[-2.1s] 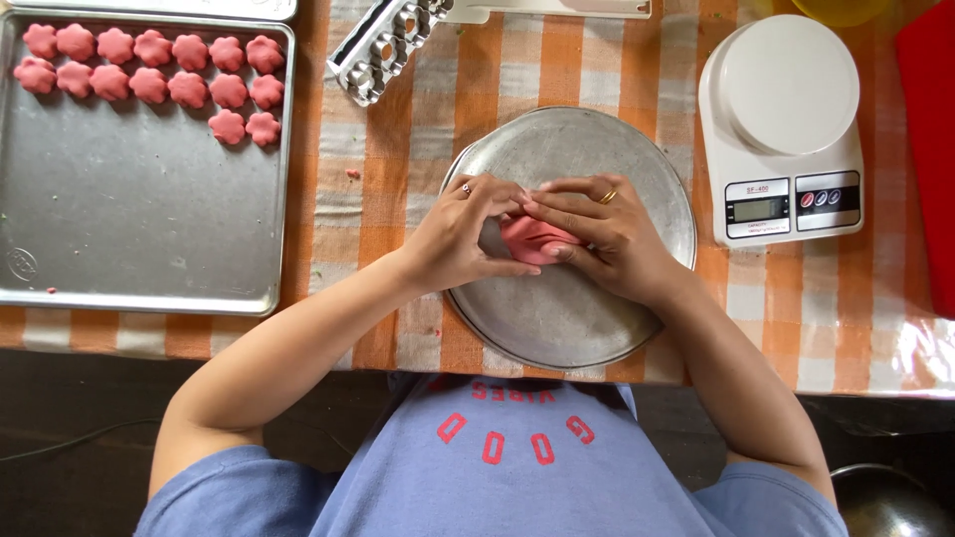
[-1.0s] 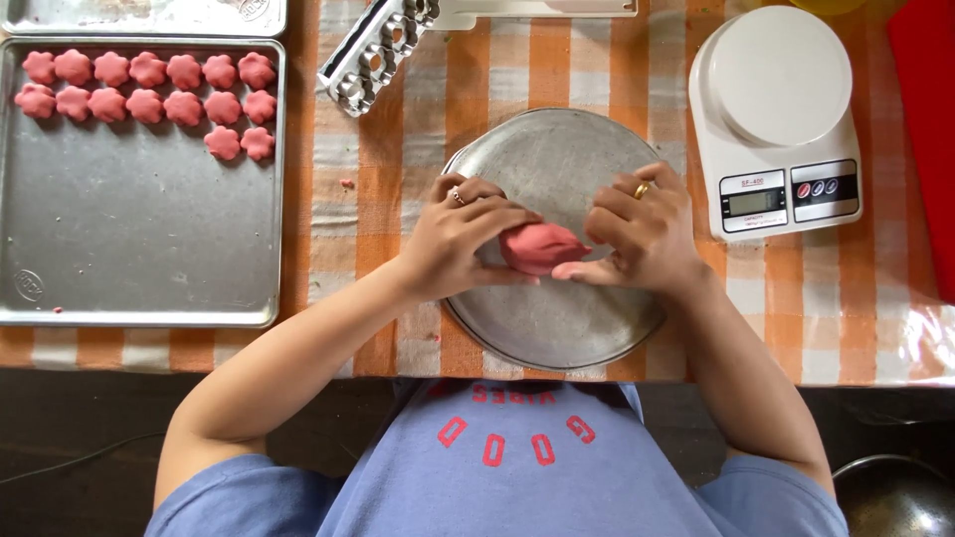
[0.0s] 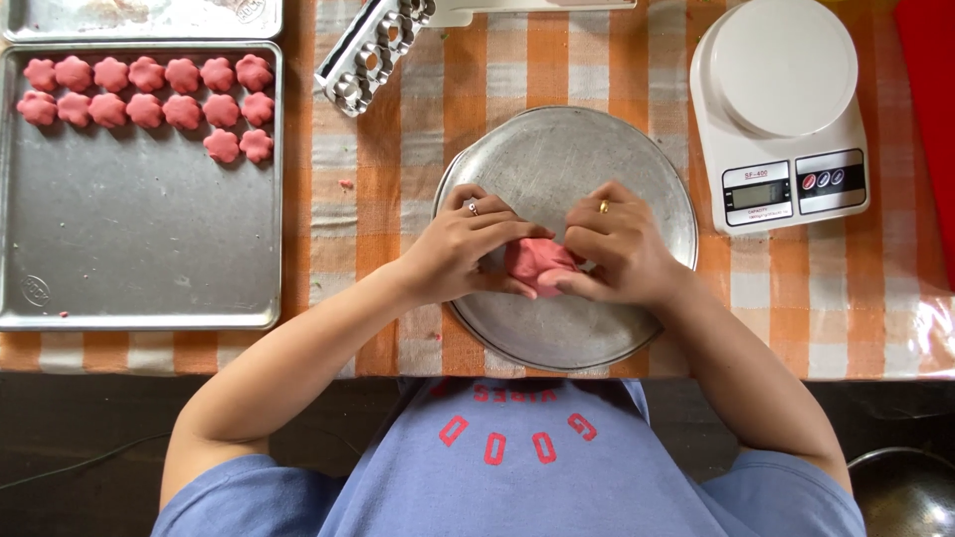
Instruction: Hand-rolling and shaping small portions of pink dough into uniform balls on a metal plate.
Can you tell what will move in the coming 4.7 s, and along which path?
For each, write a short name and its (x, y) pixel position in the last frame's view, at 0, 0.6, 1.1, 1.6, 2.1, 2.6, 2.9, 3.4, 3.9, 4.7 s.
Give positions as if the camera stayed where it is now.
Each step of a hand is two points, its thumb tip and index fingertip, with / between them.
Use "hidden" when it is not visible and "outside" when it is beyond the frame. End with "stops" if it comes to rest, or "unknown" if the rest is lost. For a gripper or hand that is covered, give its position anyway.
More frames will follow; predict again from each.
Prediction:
pink dough ball: (539, 264) (540, 264) (538, 245) (545, 260) (543, 259) (541, 261) (547, 251) (537, 207) (539, 222) (537, 235)
left hand: (539, 294)/(540, 233) (542, 298)/(538, 233) (539, 284)/(535, 213) (548, 288)/(545, 228) (546, 282)/(543, 242) (550, 285)/(547, 242) (549, 275)/(544, 217) (523, 239)/(518, 182) (529, 251)/(518, 177) (533, 264)/(528, 209)
right hand: (547, 282)/(586, 262) (531, 268)/(571, 259) (584, 258)/(582, 245) (560, 267)/(599, 270) (548, 277)/(595, 275) (546, 281)/(590, 276) (566, 253)/(592, 256) (579, 242)/(574, 180) (532, 256)/(543, 195) (541, 264)/(535, 199)

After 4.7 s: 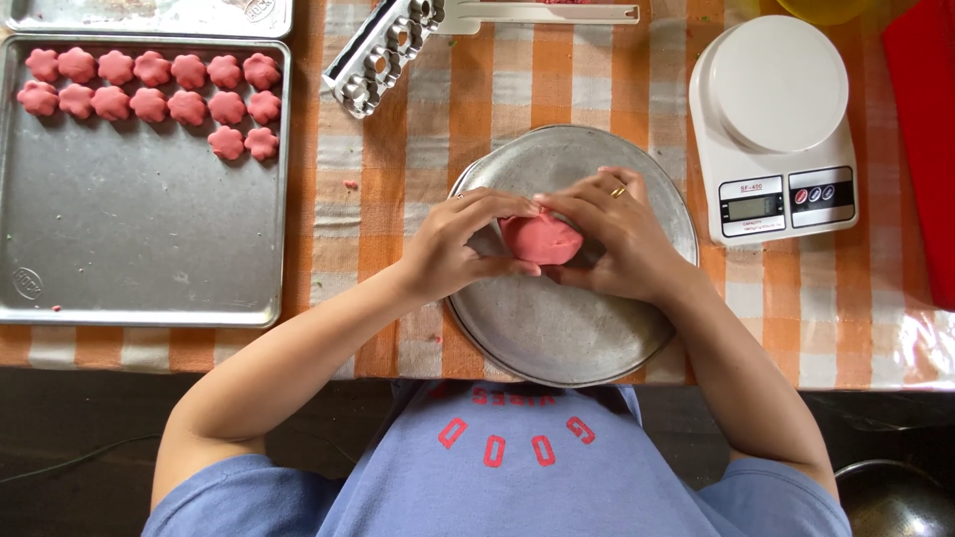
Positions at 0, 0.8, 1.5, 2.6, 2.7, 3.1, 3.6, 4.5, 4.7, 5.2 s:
pink dough ball: (542, 239) (545, 235) (549, 244) (571, 252) (563, 236) (601, 266) (585, 269) (596, 231) (586, 234) (602, 225)
left hand: (538, 267)/(534, 213) (536, 259)/(531, 208) (531, 266)/(529, 209) (537, 321)/(523, 186) stops
right hand: (543, 268)/(540, 203) (551, 247)/(543, 218) (536, 295)/(537, 202) (549, 211)/(519, 188) (531, 183)/(519, 151) (578, 277)/(574, 267) (542, 270)/(533, 223) (580, 249)/(582, 202) (557, 208)/(549, 175) (600, 185)/(584, 191)

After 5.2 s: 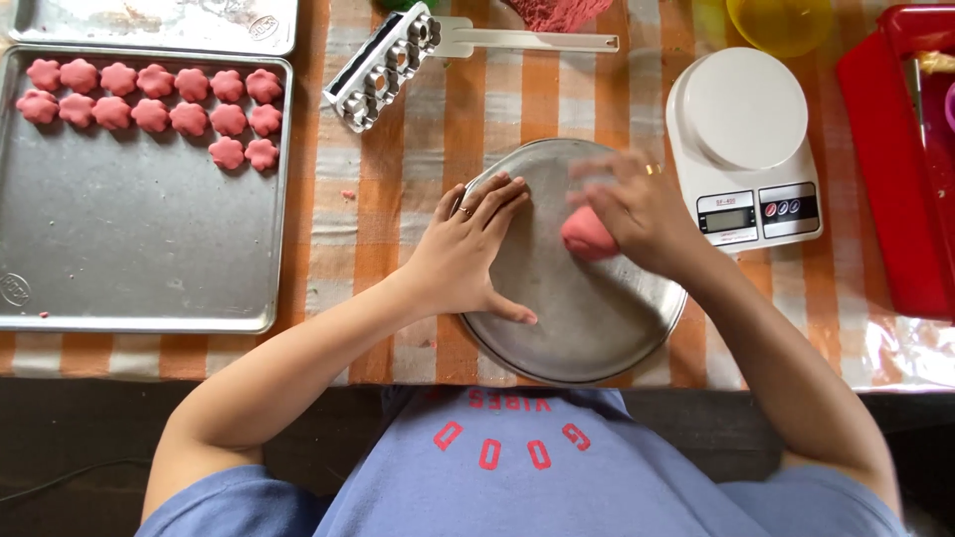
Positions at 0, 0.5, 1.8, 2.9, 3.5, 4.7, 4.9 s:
pink dough ball: (591, 233) hidden (590, 257) (582, 230) hidden (534, 248) (595, 206)
left hand: (532, 328)/(522, 198) (532, 328)/(526, 198) (526, 321)/(515, 194) (523, 316)/(508, 187) (501, 232)/(512, 185) (516, 307)/(502, 181) (521, 308)/(505, 182)
right hand: (589, 195)/(573, 201) (557, 294)/(551, 279) (572, 294)/(572, 237) (582, 243)/(595, 168) (496, 306)/(497, 300) (517, 289)/(500, 278) (590, 231)/(586, 185)

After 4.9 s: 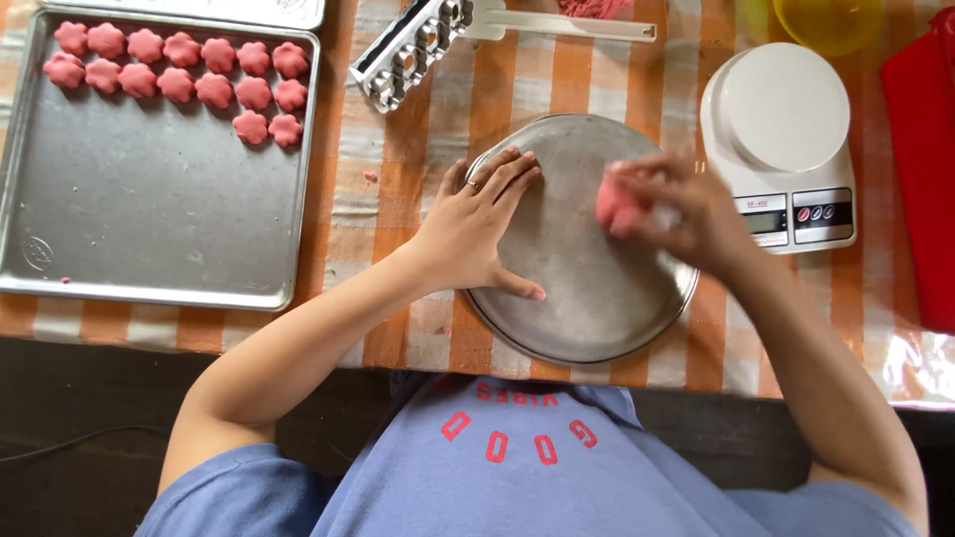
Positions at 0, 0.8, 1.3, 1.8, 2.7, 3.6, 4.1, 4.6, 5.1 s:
pink dough ball: (624, 203) (584, 224) (614, 227) (586, 265) (584, 228) (565, 226) (577, 221) (589, 215) (619, 223)
right hand: (616, 228)/(616, 181) (533, 233)/(536, 161) (600, 208)/(588, 203) (560, 281)/(552, 266) (563, 260)/(567, 210) (539, 235)/(531, 203) (514, 273)/(540, 266) (552, 173)/(549, 165) (600, 214)/(590, 193)

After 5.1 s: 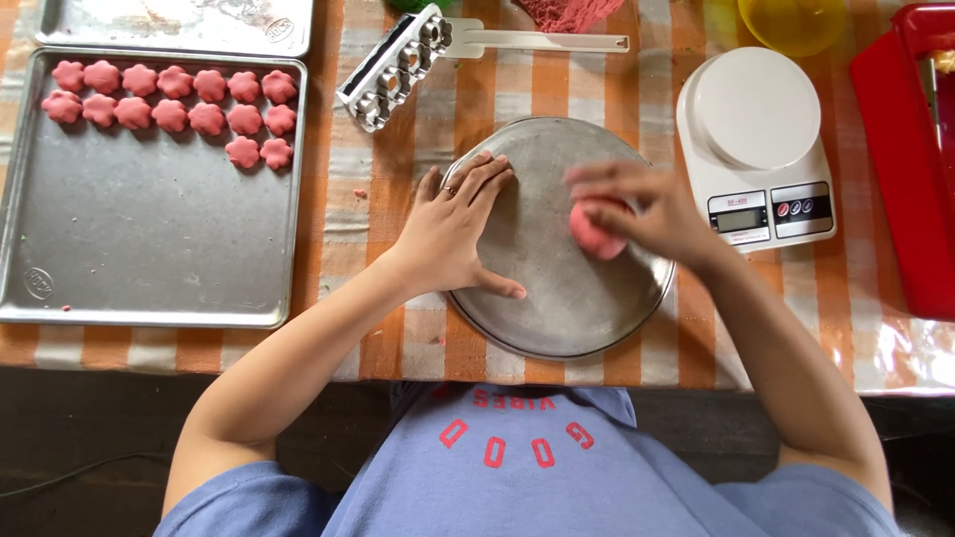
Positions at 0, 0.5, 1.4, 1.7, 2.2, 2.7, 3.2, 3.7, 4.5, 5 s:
pink dough ball: (600, 225) (590, 236) (571, 255) (559, 232) (591, 230) (572, 251) (571, 269) (569, 249) (565, 213) hidden
left hand: (525, 301)/(509, 174) (521, 300)/(508, 176) (526, 299)/(508, 175) (528, 300)/(510, 174) (527, 297)/(510, 173) (527, 299)/(509, 174) (524, 299)/(509, 173) (500, 286)/(498, 172) (521, 295)/(500, 170) (504, 290)/(500, 170)
right hand: (581, 217)/(570, 197) (510, 273)/(510, 258) (568, 271)/(549, 236) (540, 223)/(521, 187) (593, 236)/(577, 191) (555, 280)/(544, 230) (542, 275)/(539, 265) (489, 263)/(503, 264) (583, 204)/(590, 168) (483, 258)/(498, 251)

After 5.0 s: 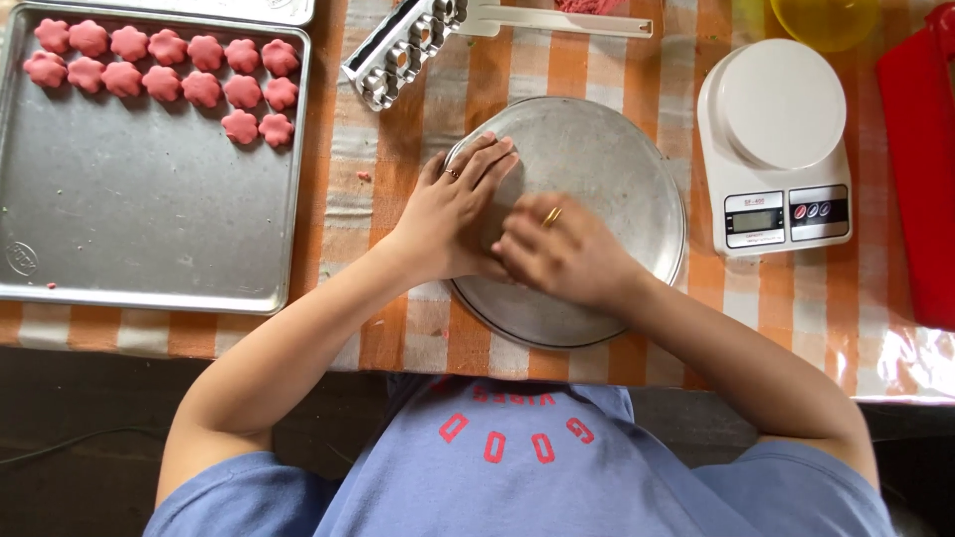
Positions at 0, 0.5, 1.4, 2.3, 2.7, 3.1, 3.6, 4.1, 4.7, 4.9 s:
pink dough ball: hidden hidden hidden (569, 187) (551, 215) (575, 230) (559, 245) (573, 241) (565, 219) (566, 266)
left hand: (510, 285)/(512, 160) (523, 290)/(509, 159) stops
right hand: (492, 253)/(507, 246) (522, 228)/(563, 221) (507, 237)/(523, 241) (538, 190)/(548, 150) (515, 214)/(526, 205) (539, 241)/(543, 219) (531, 231)/(544, 241) (601, 166)/(590, 157) (529, 210)/(526, 206) (524, 276)/(535, 277)

